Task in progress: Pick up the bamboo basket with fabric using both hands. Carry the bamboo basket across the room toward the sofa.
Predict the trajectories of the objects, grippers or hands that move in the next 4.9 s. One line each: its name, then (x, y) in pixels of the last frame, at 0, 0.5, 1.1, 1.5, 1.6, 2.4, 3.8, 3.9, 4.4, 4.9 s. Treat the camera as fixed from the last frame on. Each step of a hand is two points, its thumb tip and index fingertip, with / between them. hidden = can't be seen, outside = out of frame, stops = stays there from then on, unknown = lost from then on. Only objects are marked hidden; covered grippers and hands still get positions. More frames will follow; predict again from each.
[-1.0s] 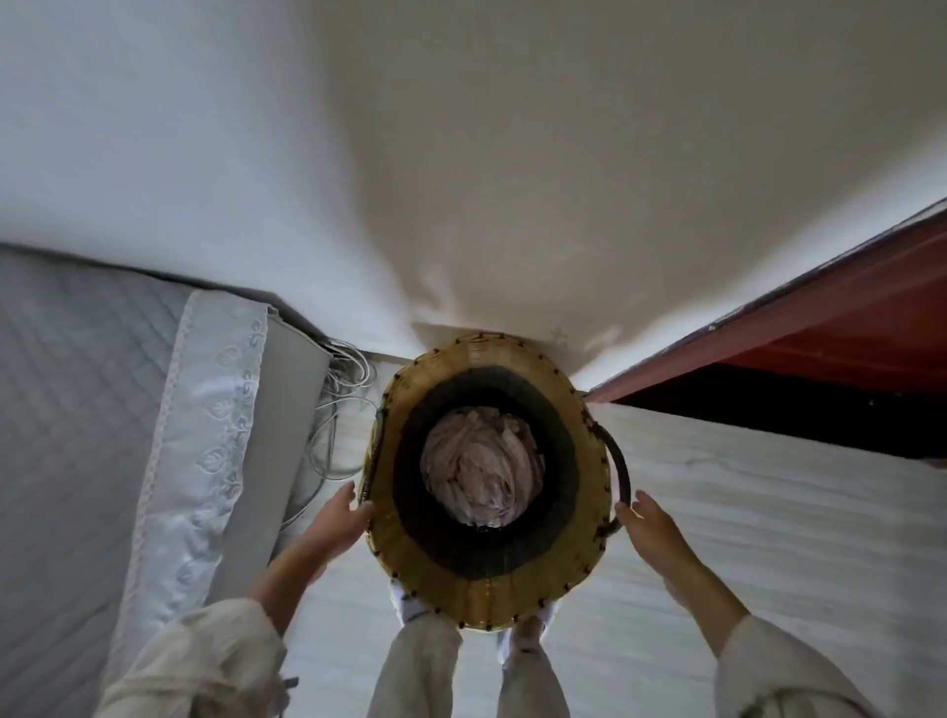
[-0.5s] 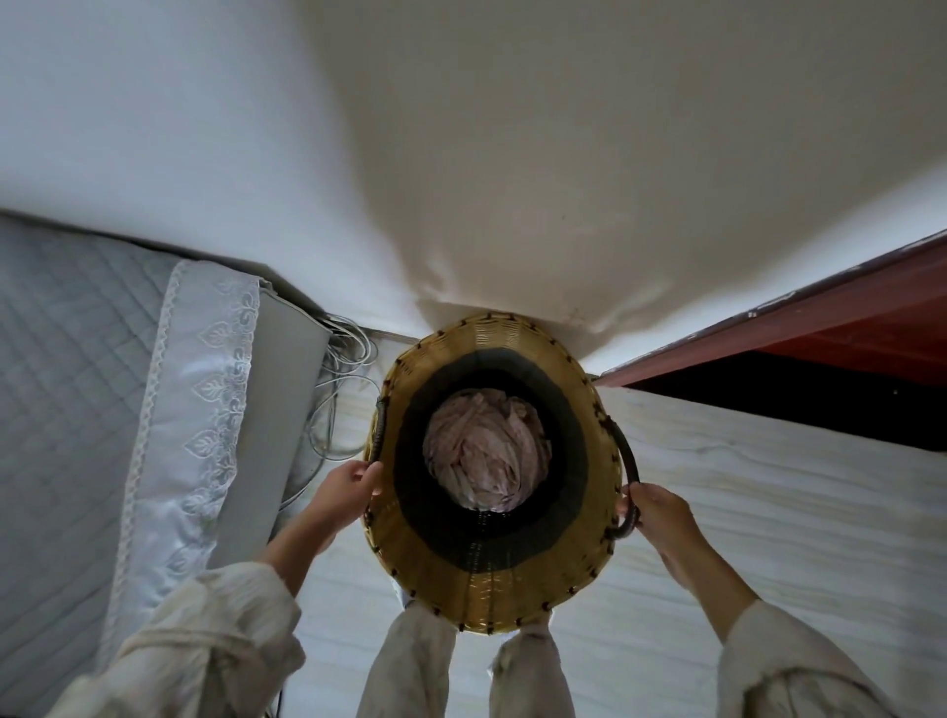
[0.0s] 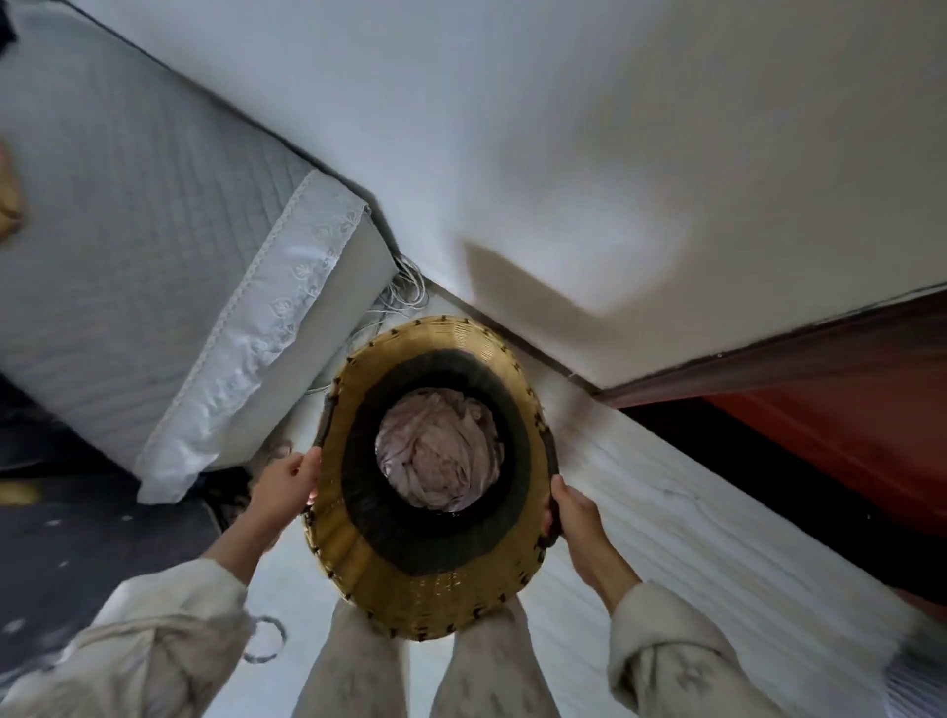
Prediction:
woven bamboo basket with pink fabric: (431, 475) outside outside outside outside outside hidden outside hidden hidden
left hand: (316, 447)/(320, 484) outside outside outside outside outside unknown
right hand: (554, 479)/(546, 511) (408, 568)/(428, 613) outside outside outside outside outside outside unknown

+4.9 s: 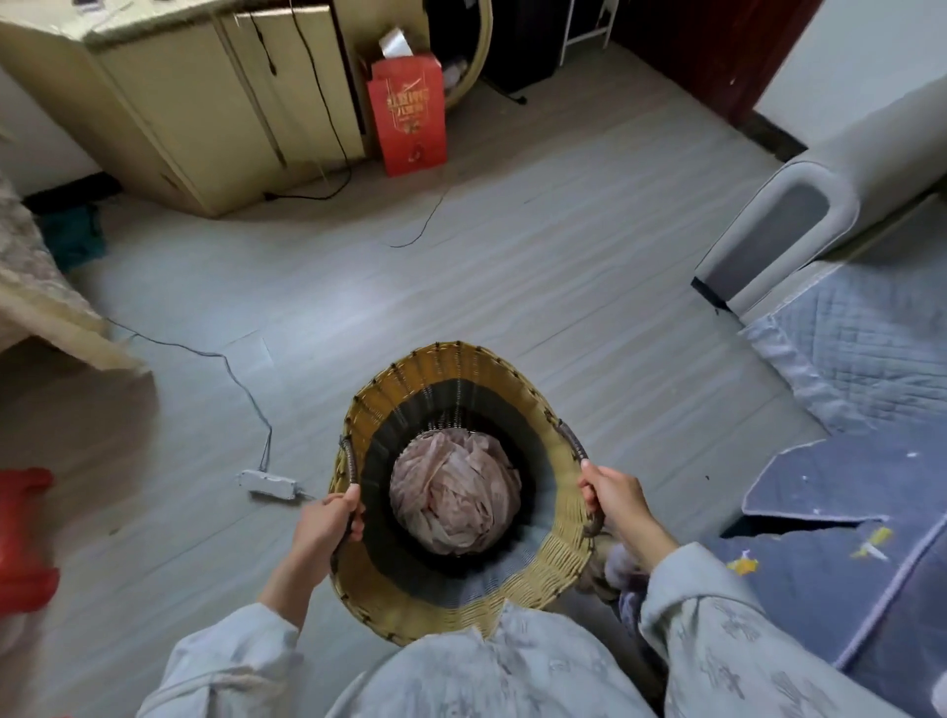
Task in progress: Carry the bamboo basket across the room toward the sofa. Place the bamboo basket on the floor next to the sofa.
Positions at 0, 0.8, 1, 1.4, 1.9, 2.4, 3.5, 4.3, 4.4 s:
woven bamboo basket with pink fabric: (459, 491) (542, 244) (554, 201) (594, 147) (664, 79) (704, 26) outside outside outside
left hand: (359, 487)/(363, 516) (451, 225)/(457, 240) (472, 179)/(474, 206) (532, 131)/(533, 134) (600, 62)/(596, 82) (651, 9)/(651, 10) outside outside outside
right hand: (583, 466)/(578, 493) (631, 232)/(625, 243) (646, 197)/(639, 205) (680, 156)/(671, 159) (742, 93)/(739, 92) (763, 40)/(760, 36) outside outside outside

